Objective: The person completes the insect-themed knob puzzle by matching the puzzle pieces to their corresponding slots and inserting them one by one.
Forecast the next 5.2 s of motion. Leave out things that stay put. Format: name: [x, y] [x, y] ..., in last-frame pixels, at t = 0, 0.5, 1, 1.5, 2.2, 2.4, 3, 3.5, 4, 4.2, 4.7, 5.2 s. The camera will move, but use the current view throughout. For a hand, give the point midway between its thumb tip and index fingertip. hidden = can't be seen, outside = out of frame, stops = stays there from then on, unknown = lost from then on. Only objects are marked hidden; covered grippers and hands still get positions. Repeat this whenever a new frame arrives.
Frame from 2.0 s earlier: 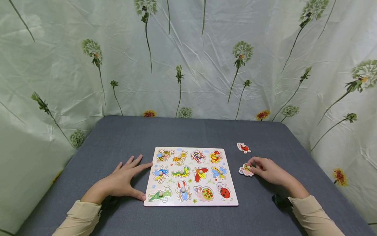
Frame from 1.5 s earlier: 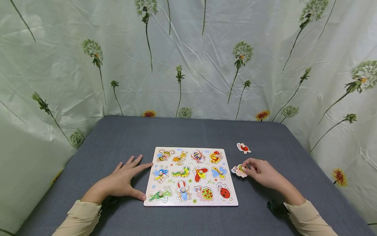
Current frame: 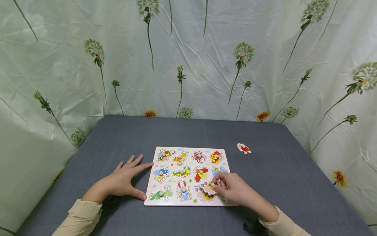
right hand: [211, 188] [206, 192] [204, 193] [204, 195] [205, 196] [205, 196] [209, 187] [225, 167] [236, 156] [239, 153] [243, 149] [245, 148]

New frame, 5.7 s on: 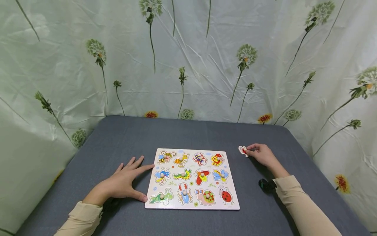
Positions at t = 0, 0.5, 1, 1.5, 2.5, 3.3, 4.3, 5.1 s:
red ladybug puzzle piece: [244, 151] [244, 151] [244, 152] [244, 156] [237, 169] [228, 185] [225, 194] hidden
right hand: [245, 152] [244, 151] [245, 152] [244, 155] [236, 169] [227, 185] [223, 193] unknown

